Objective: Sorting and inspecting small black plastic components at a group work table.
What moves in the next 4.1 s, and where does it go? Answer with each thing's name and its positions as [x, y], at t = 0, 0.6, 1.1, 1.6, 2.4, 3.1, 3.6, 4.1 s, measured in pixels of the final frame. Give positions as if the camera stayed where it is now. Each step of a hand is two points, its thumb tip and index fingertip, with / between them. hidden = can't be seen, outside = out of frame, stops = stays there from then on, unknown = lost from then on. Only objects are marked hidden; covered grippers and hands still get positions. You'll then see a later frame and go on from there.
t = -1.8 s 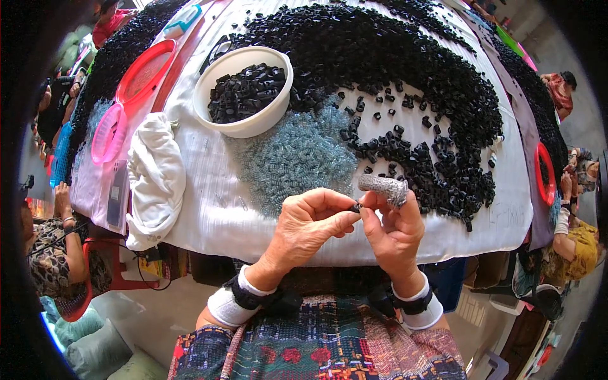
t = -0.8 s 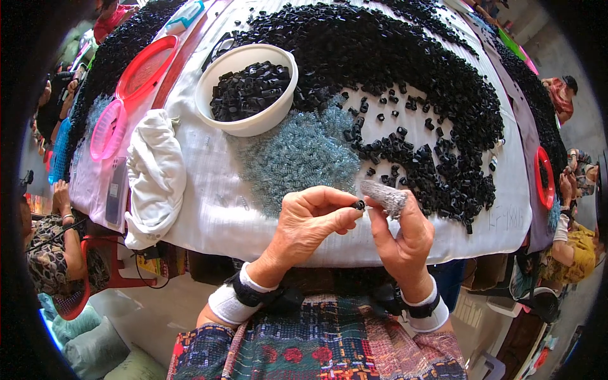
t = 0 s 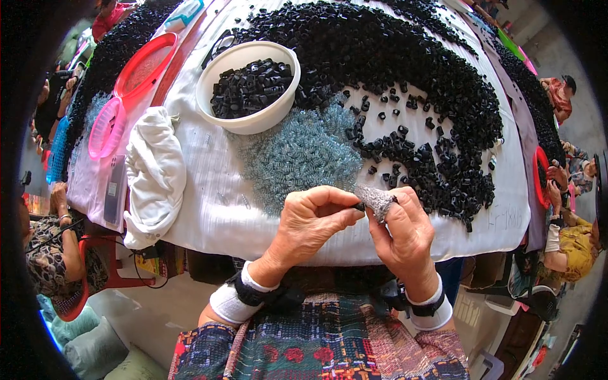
small black plastic component: hidden hidden hidden hidden [373, 195] [368, 197] [365, 197] [363, 205]
left hand: [357, 215]/[357, 201] [356, 213]/[357, 201] [354, 207]/[354, 196] [348, 206]/[349, 196] [356, 211]/[356, 202] [362, 210]/[359, 203] [361, 205]/[358, 200] [354, 204]/[357, 203]
right hand: [373, 216]/[375, 202] [373, 217]/[375, 195] [425, 180]/[425, 160] [394, 174]/[397, 167] [378, 194]/[380, 174] [375, 201]/[381, 187] [372, 207]/[378, 205] [348, 223]/[364, 188]

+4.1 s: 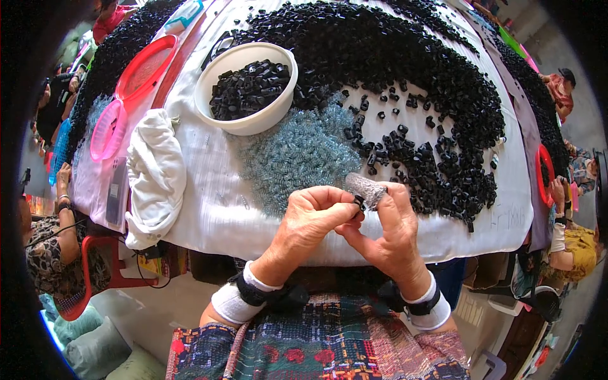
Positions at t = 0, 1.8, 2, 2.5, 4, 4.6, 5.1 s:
left hand: [353, 204]/[356, 203] [356, 211]/[358, 210] [358, 215]/[360, 215] [342, 198]/[348, 208] [304, 174]/[316, 175] [305, 189]/[316, 189] [314, 193]/[325, 193]
right hand: [347, 223]/[363, 188] [349, 224]/[367, 211] [352, 224]/[369, 215] [372, 210]/[388, 182] [388, 194]/[386, 181] [380, 193]/[379, 180] [357, 193]/[363, 170]

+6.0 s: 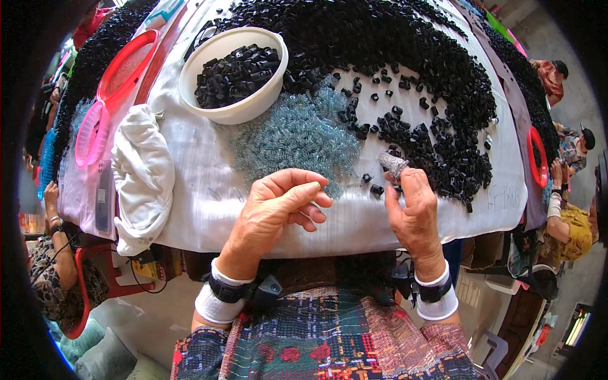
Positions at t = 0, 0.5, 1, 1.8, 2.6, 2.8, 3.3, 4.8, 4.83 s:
small black plastic component: [377, 190] [377, 190] [377, 190] hidden [331, 196] [337, 195] [347, 198] [348, 186] [349, 186]
left hand: [311, 183]/[321, 181] [314, 185]/[325, 184] [310, 186]/[321, 185] [344, 210]/[345, 206] [321, 202]/[325, 192] [331, 204]/[333, 193] [346, 207]/[346, 192] [338, 194]/[342, 184] [339, 195]/[344, 185]
right hand: [391, 191]/[394, 174] [370, 187]/[373, 170] [388, 201]/[395, 181] [357, 224]/[356, 206] [365, 179]/[368, 169] [370, 194]/[371, 177] [369, 209]/[363, 193] [377, 186]/[375, 171] [379, 188]/[377, 172]

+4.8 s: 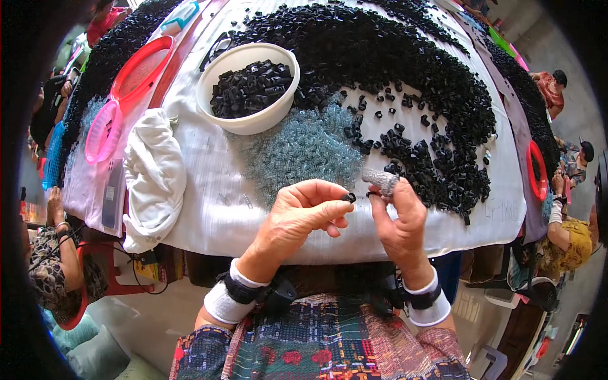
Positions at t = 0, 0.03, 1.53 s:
small black plastic component: [350, 198] [350, 198] [363, 201]
left hand: [340, 204]/[344, 195] [341, 205]/[345, 196] [363, 207]/[362, 199]
right hand: [377, 198]/[375, 184] [378, 199]/[377, 185] [378, 203]/[390, 180]

